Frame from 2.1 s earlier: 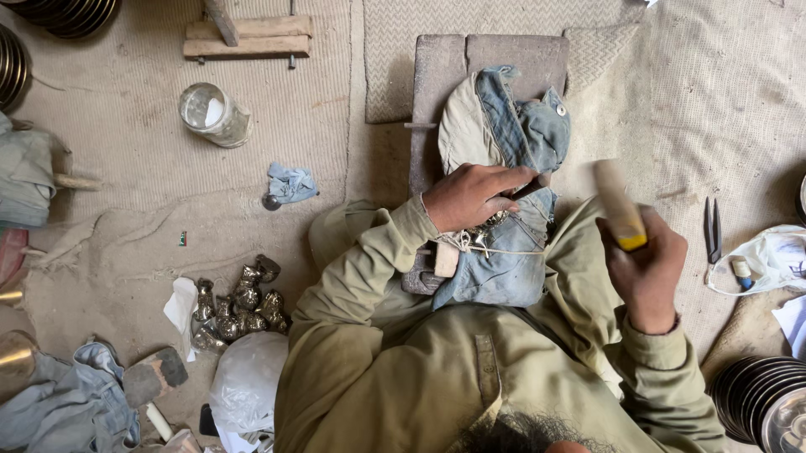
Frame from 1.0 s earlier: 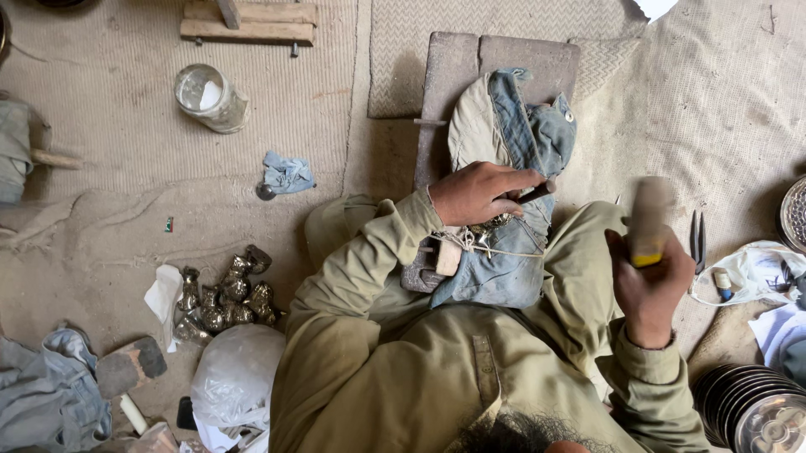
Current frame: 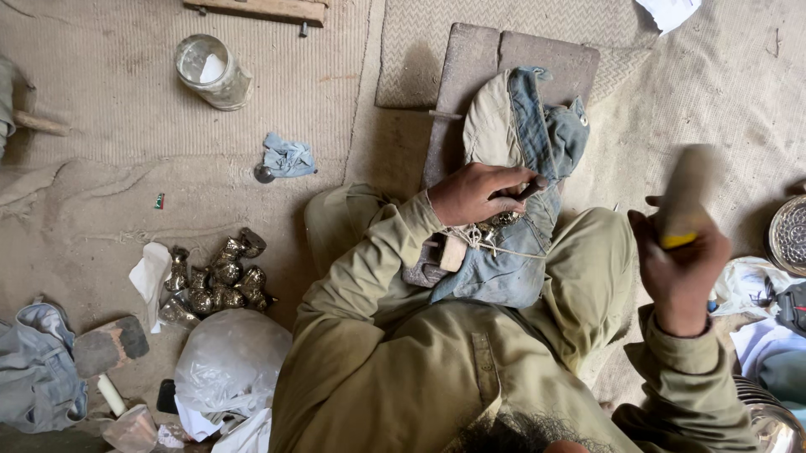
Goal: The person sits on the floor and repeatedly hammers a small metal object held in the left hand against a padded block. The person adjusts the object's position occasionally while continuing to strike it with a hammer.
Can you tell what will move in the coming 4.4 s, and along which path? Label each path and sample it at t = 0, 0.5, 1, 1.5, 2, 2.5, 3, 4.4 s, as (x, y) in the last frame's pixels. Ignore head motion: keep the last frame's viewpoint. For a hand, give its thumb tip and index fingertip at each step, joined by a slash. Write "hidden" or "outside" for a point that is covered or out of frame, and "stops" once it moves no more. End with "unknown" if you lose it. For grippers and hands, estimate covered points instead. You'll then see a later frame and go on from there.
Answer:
wooden mallet stick with yellow band: (686, 201) (602, 210) (634, 214) (603, 210) (644, 219) (690, 287) (593, 231) (675, 218)
dark metal punch: (529, 190) (527, 191) (528, 193) (528, 195) (526, 193) (525, 203) (507, 178) (526, 189)
left hand: (522, 211)/(537, 173) (520, 212)/(544, 175) (522, 211)/(545, 181) (522, 213)/(545, 185) (521, 213)/(540, 181) (518, 215)/(542, 195) (502, 192)/(515, 165) (527, 213)/(533, 175)
right hand: (632, 218)/(643, 223) (642, 230)/(636, 210) (627, 232)/(633, 214) (641, 231)/(632, 213) (628, 230)/(642, 225) (652, 236)/(678, 250) (552, 249)/(565, 234) (645, 249)/(670, 211)

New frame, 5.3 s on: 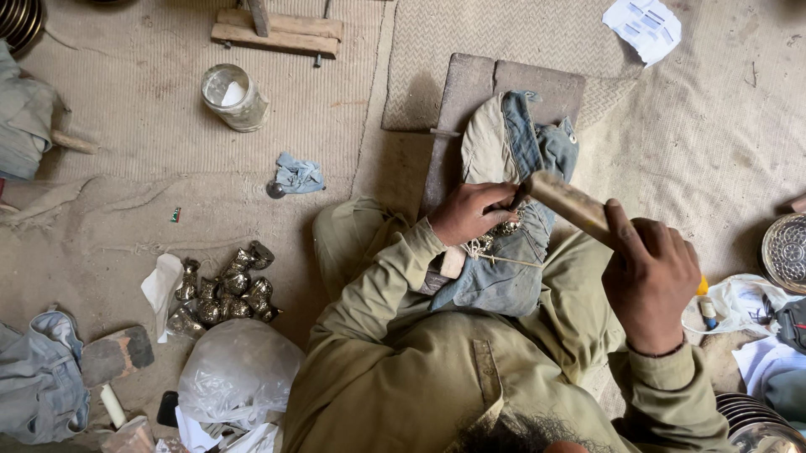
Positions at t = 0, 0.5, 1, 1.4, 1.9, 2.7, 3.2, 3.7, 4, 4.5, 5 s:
wooden mallet stick with yellow band: (586, 214) (608, 211) (593, 215) (588, 217) (637, 246) (604, 188) (570, 173) (581, 155) (564, 185) (572, 183) (570, 182)
dark metal punch: (518, 199) (518, 200) (520, 200) (519, 200) (522, 206) (505, 186) stops
right hand: (627, 240)/(618, 203) (630, 239)/(625, 203) (634, 244)/(629, 207) (627, 242)/(625, 212) (626, 241)/(627, 235) (628, 216)/(625, 178) (621, 191)/(594, 162) (625, 182)/(602, 166) (620, 176)/(592, 157) (630, 174)/(610, 168) (633, 187)/(608, 173)

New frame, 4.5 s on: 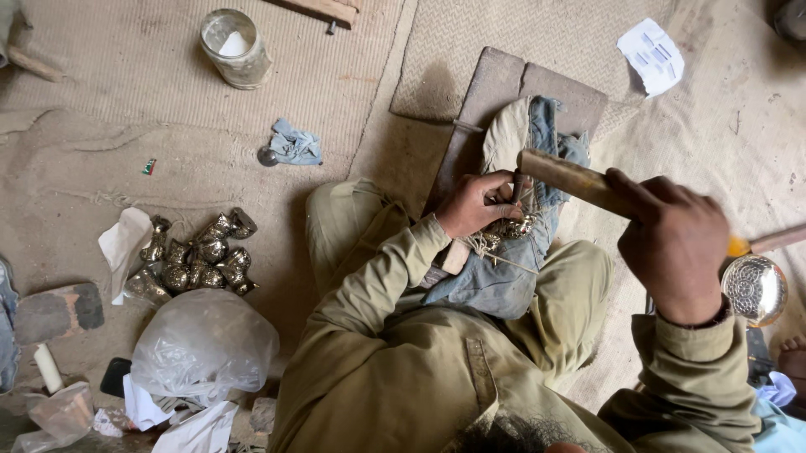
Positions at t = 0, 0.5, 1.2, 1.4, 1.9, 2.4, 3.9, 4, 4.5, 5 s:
wooden mallet stick with yellow band: (589, 187) (584, 187) (586, 170) (585, 172) (597, 206) (561, 212) (668, 266) (623, 250) (555, 231) (576, 231)
dark metal punch: (518, 186) (515, 190) (513, 185) (511, 184) (498, 176) (501, 211) stops
shiny brass ornament: (513, 226) (513, 226) (513, 226) (513, 226) (513, 226) (501, 241) (488, 227) stops
left hand: (522, 214)/(526, 187) (521, 215)/(516, 197) (517, 214)/(528, 181) (514, 212)/(525, 182) (497, 199)/(504, 176) (488, 223)/(506, 201) (500, 231)/(502, 205) stops
right hand: (646, 185)/(629, 176) (643, 198)/(622, 182) (638, 206)/(618, 177) (636, 202)/(615, 180) (559, 227)/(574, 212) (509, 240)/(532, 226) (620, 297)/(644, 264) (621, 293)/(645, 259) (598, 258)/(592, 227) (595, 259)/(585, 228)

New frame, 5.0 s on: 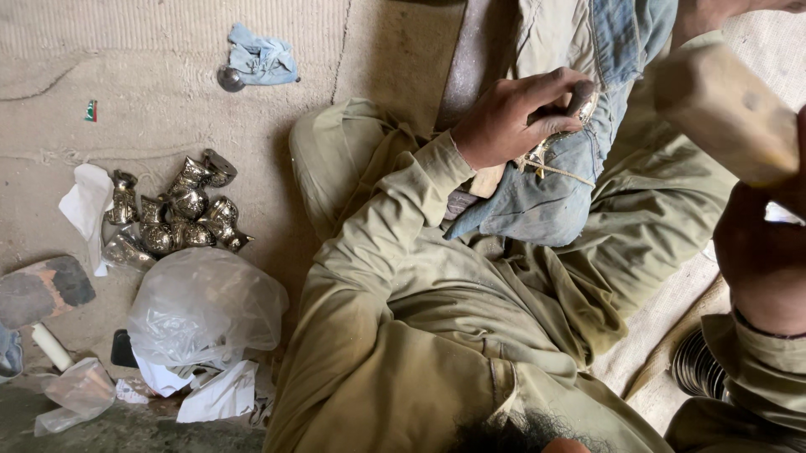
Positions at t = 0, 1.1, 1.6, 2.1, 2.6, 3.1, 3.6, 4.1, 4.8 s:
wooden mallet stick with yellow band: (730, 116) (724, 115) (668, 126) (659, 127) (726, 153) (652, 157) (662, 168) (648, 175) (641, 205)
dark metal punch: (578, 101) (576, 98) (571, 106) (551, 108) (554, 109) (542, 117) (553, 117) (538, 132) (555, 123)
left hand: (579, 130)/(586, 83) (578, 130)/(588, 80) (575, 132)/(587, 90) (573, 130)/(577, 98) (573, 129)/(576, 98) (560, 126)/(578, 98) (572, 124)/(576, 101) (563, 131)/(589, 105) (561, 124)/(585, 103)
right hand: (756, 157)/(758, 109) (761, 165)/(754, 128) (739, 179)/(746, 139) (750, 173)/(754, 128) (761, 173)/outside (742, 189)/(740, 161) (713, 196)/(732, 183) (717, 180)/(738, 161) (685, 187)/(713, 172)

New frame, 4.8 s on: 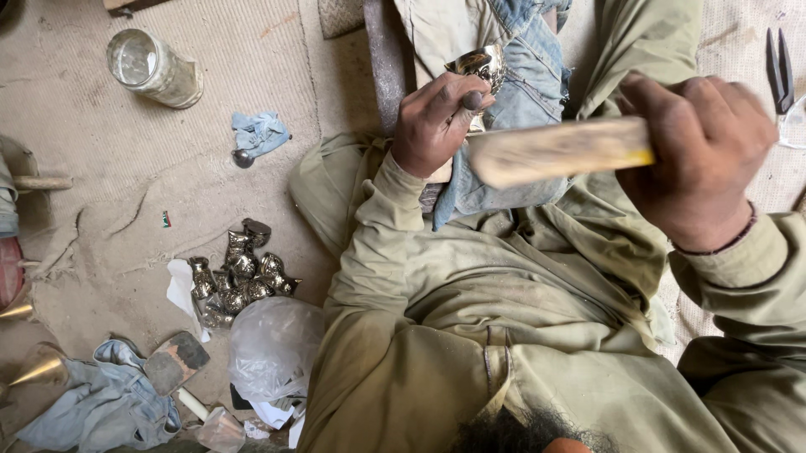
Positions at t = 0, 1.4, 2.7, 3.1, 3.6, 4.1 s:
wooden mallet stick with yellow band: (573, 150) (569, 82) (556, 106) (620, 68) (560, 25) (539, 18)
dark metal punch: (469, 102) (458, 108) hidden (425, 75) (488, 68) (470, 63)
shiny brass ornament: (481, 74) (481, 74) (481, 74) (481, 74) (497, 95) (490, 91)
left hand: (483, 97)/(479, 75) (486, 102)/(474, 84) (478, 98)/(481, 81) (439, 73)/(433, 49) (474, 94)/(483, 54) (459, 89)/(462, 53)
right hand: (610, 116)/(635, 88) (643, 98)/(634, 91) (646, 115)/(643, 95) (569, 107)/(585, 93) (504, 112)/(515, 55) (504, 105)/(504, 45)

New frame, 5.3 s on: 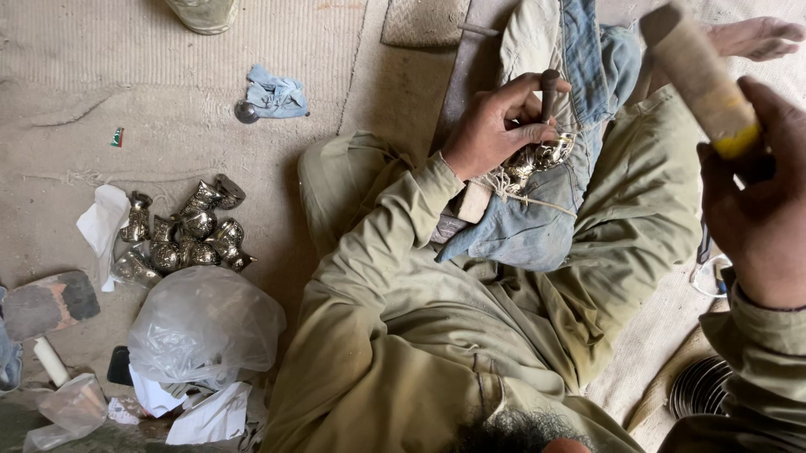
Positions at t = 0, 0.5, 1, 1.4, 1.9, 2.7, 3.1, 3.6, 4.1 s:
wooden mallet stick with yellow band: (708, 88) (672, 99) (651, 121) (643, 126) (664, 121) (642, 118) (634, 121) (657, 103) (643, 96)
dark metal punch: (548, 97) (545, 105) (556, 120) (553, 123) (554, 118) (548, 118) (546, 119) (554, 103) (555, 100)
left hand: (557, 137)/(563, 88) (557, 141)/(561, 108) (559, 154)/(569, 114) (559, 153)/(565, 118) (555, 149)/(560, 112) (554, 145)/(561, 103) (555, 147)/(559, 112) (554, 144)/(563, 102) (558, 142)/(563, 102)
right hand: (704, 147)/(746, 87) (743, 134)/(728, 85) (725, 160)/(717, 118) (728, 159)/(717, 118) (717, 157)/(716, 109) (726, 156)/(711, 108) (717, 149)/(695, 103) (719, 148)/(713, 101) (729, 119)/(701, 85)

